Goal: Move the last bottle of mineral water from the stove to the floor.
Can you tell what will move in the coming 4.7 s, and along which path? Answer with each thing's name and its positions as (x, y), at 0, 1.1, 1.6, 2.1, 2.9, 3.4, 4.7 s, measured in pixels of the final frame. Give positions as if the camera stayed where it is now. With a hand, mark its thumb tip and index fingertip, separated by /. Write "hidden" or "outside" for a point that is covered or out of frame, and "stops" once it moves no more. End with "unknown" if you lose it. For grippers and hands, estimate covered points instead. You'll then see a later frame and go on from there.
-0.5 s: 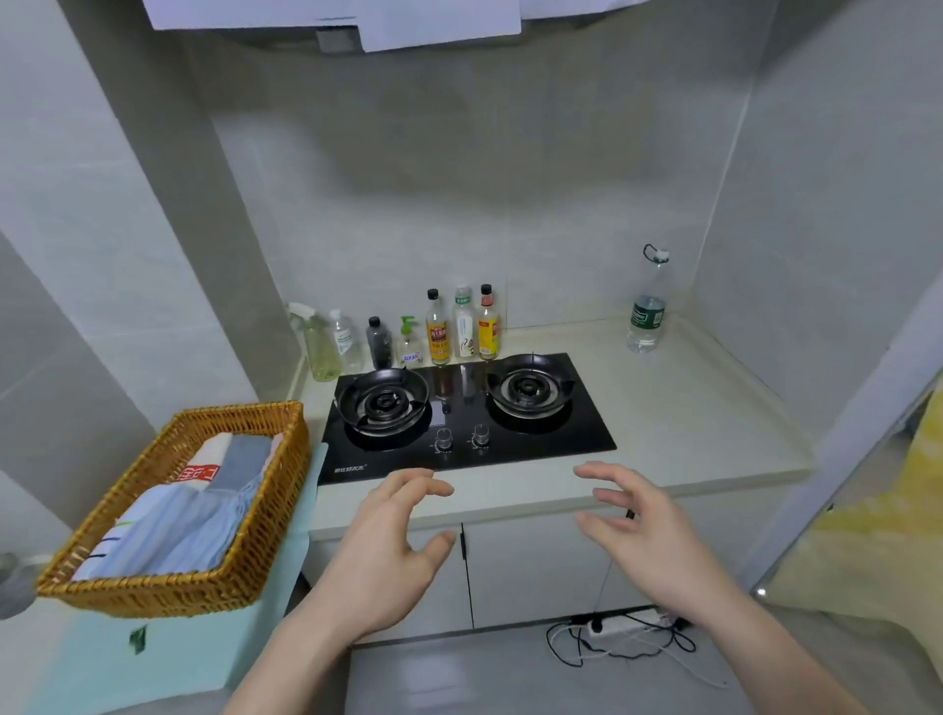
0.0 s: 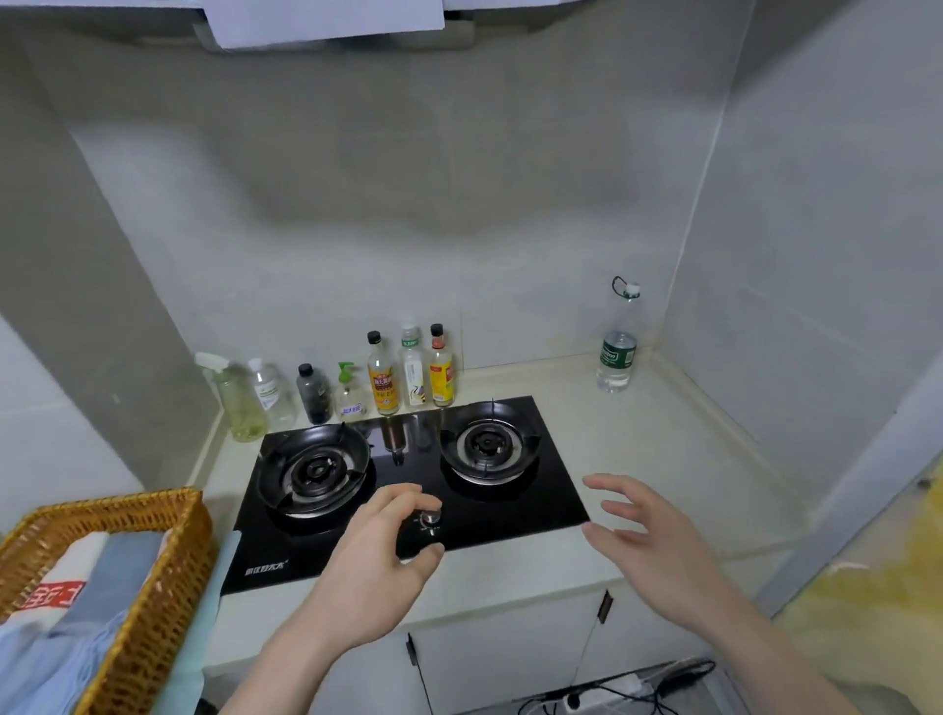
large clear water bottle with green label: (620, 343) (620, 343) (622, 344) (614, 353) (585, 369) (492, 465) outside
left hand: (440, 545)/(442, 504) (596, 350)/(591, 323) (573, 328)/(568, 304) (577, 338)/(566, 315) (576, 392)/(555, 369) (530, 548)/(486, 520) unknown
right hand: (587, 524)/(582, 484) (679, 344)/(676, 320) (649, 313)/(644, 291) (628, 304)/(623, 284) (597, 300)/(617, 301) (500, 370)/(534, 361) unknown

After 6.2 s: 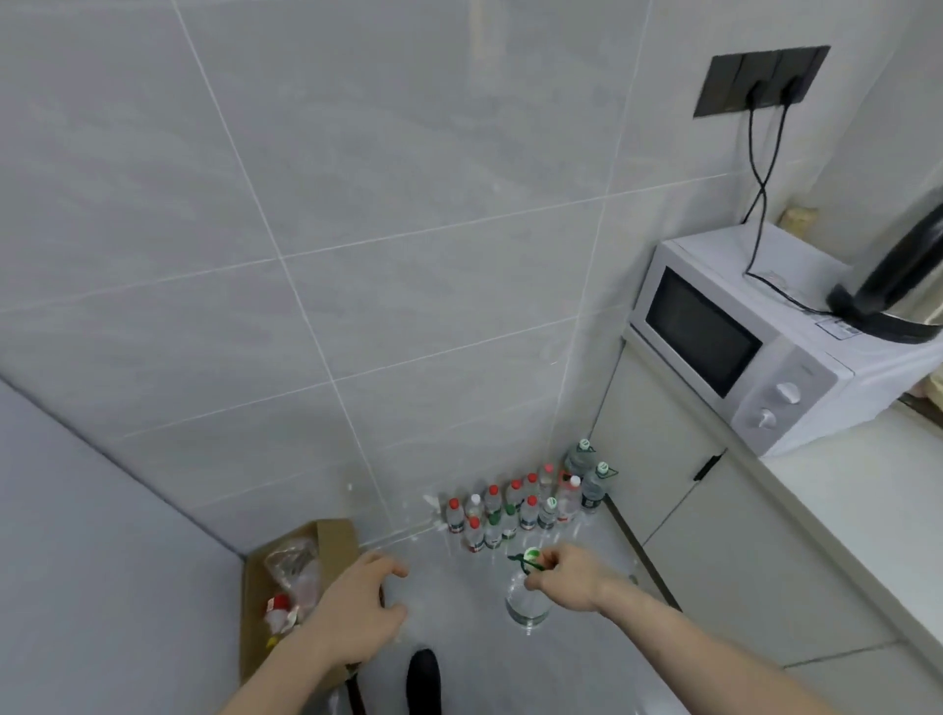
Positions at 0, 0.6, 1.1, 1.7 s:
large clear water bottle with green label: (528, 596) (435, 494) (440, 507) (443, 504)
left hand: (405, 610)/(413, 578) (375, 502)/(381, 493) (405, 519)/(408, 514) (410, 516)/(413, 510)
right hand: (526, 581)/(548, 582) (443, 507)/(451, 501) (445, 521)/(446, 523) (445, 516)/(444, 515)

